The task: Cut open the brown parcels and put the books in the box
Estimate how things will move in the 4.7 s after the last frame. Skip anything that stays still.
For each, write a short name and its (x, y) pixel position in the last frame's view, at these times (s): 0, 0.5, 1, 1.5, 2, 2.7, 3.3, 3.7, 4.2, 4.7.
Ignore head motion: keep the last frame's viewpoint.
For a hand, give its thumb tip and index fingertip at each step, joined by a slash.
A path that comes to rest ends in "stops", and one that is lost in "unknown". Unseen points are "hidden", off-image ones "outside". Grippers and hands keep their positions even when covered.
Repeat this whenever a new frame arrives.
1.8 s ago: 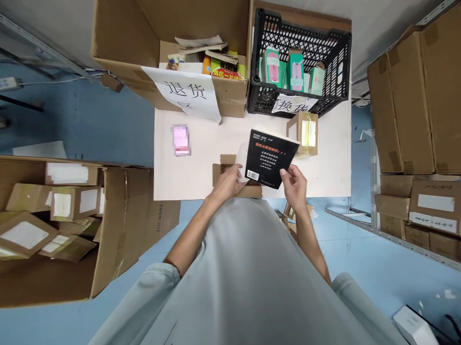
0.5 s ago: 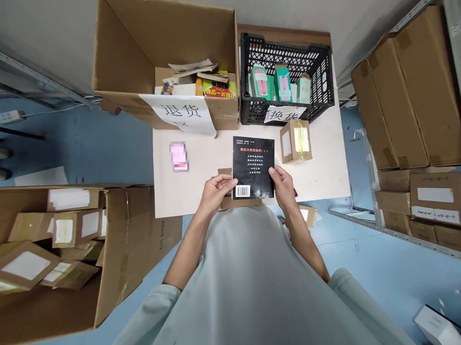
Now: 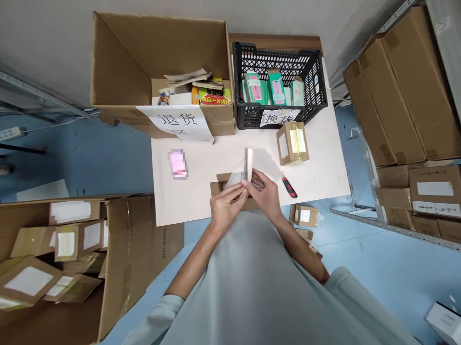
black crossword book: (249, 167) (247, 179) (246, 179) (245, 169) (248, 183) (248, 183) (246, 178) (246, 184) (243, 192) (247, 182)
left hand: (250, 191)/(248, 186) (230, 185)/(227, 176) (238, 192)/(234, 183) (252, 194)/(247, 182) (230, 190)/(231, 185) (235, 190)/(234, 185) (251, 198)/(245, 182) (231, 191)/(227, 182) (232, 191)/(227, 191) (229, 192)/(212, 198)
right hand: (242, 181)/(245, 170) (265, 177)/(257, 170) (264, 175)/(260, 166) (239, 188)/(241, 176) (260, 182)/(253, 179) (260, 180)/(252, 175) (249, 186)/(246, 182) (259, 186)/(253, 184) (260, 190)/(253, 184) (261, 188)/(256, 176)

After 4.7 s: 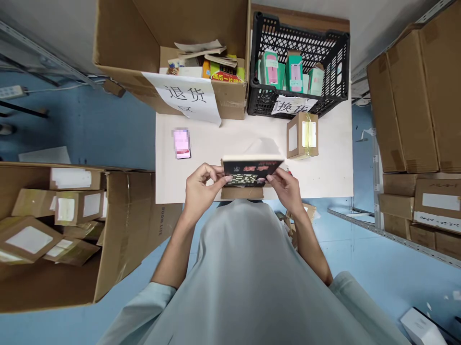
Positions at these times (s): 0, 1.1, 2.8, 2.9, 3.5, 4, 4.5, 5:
black crossword book: (251, 171) (245, 169) (231, 58) stops
white translucent wrapping: (261, 149) (261, 149) (260, 161) (261, 160) (253, 163) (241, 179) stops
left hand: (234, 176)/(215, 180) (225, 159)/(225, 175) (250, 154)/(256, 155) (247, 158)/(253, 160) (239, 176)/(240, 175) (234, 181)/(232, 179) (235, 183)/(236, 172) (216, 182)/(209, 174)
right hand: (267, 176)/(263, 163) (272, 162)/(262, 179) (276, 155)/(279, 156) (276, 156)/(281, 155) (260, 170)/(257, 170) (251, 179)/(249, 169) (244, 184)/(240, 184) (270, 174)/(271, 165)

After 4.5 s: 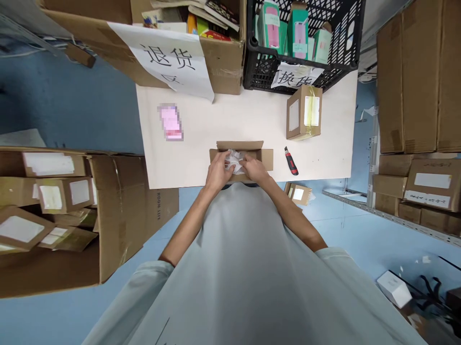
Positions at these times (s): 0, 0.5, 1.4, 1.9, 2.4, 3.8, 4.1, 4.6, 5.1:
open brown cardboard box: (241, 161) (241, 161) (250, 162) (304, 205) (341, 264) hidden hidden hidden hidden
white translucent wrapping: (236, 162) (237, 158) (248, 158) (299, 197) (335, 254) hidden hidden hidden hidden
left hand: (233, 166)/(233, 153) (212, 164)/(204, 155) (229, 156)/(228, 152) (292, 184)/(287, 175) (338, 243)/(331, 231) (340, 218)/(328, 208) (317, 182)/(307, 177) (286, 145)/(281, 141) (291, 136)/(286, 126)
right hand: (242, 166)/(238, 166) (270, 155)/(270, 146) (268, 169)/(268, 165) (307, 222)/(302, 211) (334, 276)/(326, 263) (346, 234)/(333, 225) (333, 194)/(323, 190) (314, 137)/(314, 135) (311, 129)/(303, 135)

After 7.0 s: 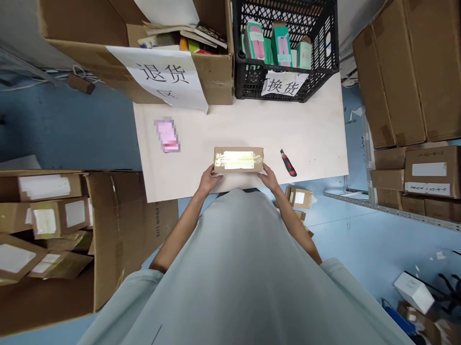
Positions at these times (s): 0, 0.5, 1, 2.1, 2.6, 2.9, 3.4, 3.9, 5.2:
brown parcel with yellow tape: (238, 160) (248, 163) (250, 168) (252, 156) (252, 157) (255, 155) (252, 156) (253, 156) (264, 153)
left hand: (223, 176)/(220, 163) (230, 168)/(229, 165) (241, 183)/(229, 172) (240, 170)/(228, 161) (239, 172)/(235, 164) (240, 166)/(237, 162) (237, 162)/(232, 161) (243, 172)/(235, 164) (255, 156)/(251, 153)

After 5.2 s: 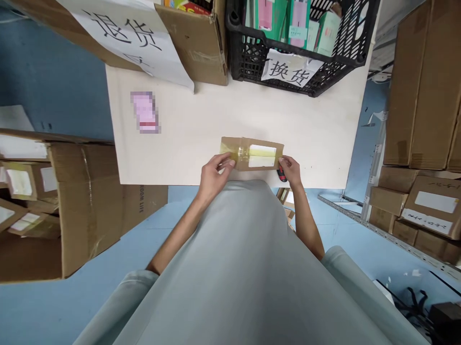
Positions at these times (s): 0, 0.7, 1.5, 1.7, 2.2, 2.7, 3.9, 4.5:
brown parcel with yellow tape: (251, 154) (251, 155) (214, 150) (219, 147) (241, 159) (239, 153) (247, 151) (247, 155)
red and black utility knife: (282, 174) (282, 174) (282, 174) (282, 174) (282, 174) (282, 174) (272, 160) (261, 148)
left hand: (234, 161)/(233, 154) (238, 163)/(234, 156) (186, 153)/(184, 155) (194, 153)/(191, 156) (220, 175)/(214, 169) (216, 159)/(213, 155) (223, 156)/(221, 149) (225, 159)/(222, 153)
right hand: (279, 157)/(278, 157) (278, 157)/(279, 159) (204, 160)/(209, 160) (228, 151)/(230, 145) (263, 170)/(262, 171) (264, 155)/(266, 165) (277, 169)/(281, 163) (283, 151)/(281, 150)

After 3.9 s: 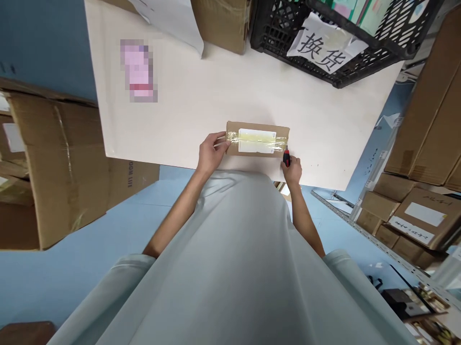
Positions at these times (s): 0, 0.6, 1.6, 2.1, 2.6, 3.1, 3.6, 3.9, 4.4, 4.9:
brown parcel with yellow tape: (257, 140) (257, 145) (256, 145) (257, 145) (259, 147) (260, 147) (246, 142) (243, 146) (245, 147) (257, 149)
red and black utility knife: (287, 156) (287, 144) (216, 145) (229, 142) (291, 147) (310, 150) (308, 155) (303, 173) (303, 182) (285, 175)
left hand: (229, 142)/(227, 133) (232, 146)/(229, 139) (232, 153)/(232, 139) (232, 152)/(234, 137) (235, 150)/(235, 137) (236, 150)/(234, 137) (218, 147)/(214, 135) (233, 166)/(225, 123) (236, 170)/(228, 126) (239, 168)/(235, 131)
right hand: (282, 163)/(287, 158) (296, 146)/(293, 144) (262, 153)/(245, 141) (266, 152)/(253, 141) (307, 159)/(291, 148) (311, 157)/(303, 150) (282, 152)/(275, 146) (266, 153)/(258, 146) (279, 147)/(271, 143) (287, 149)/(283, 141)

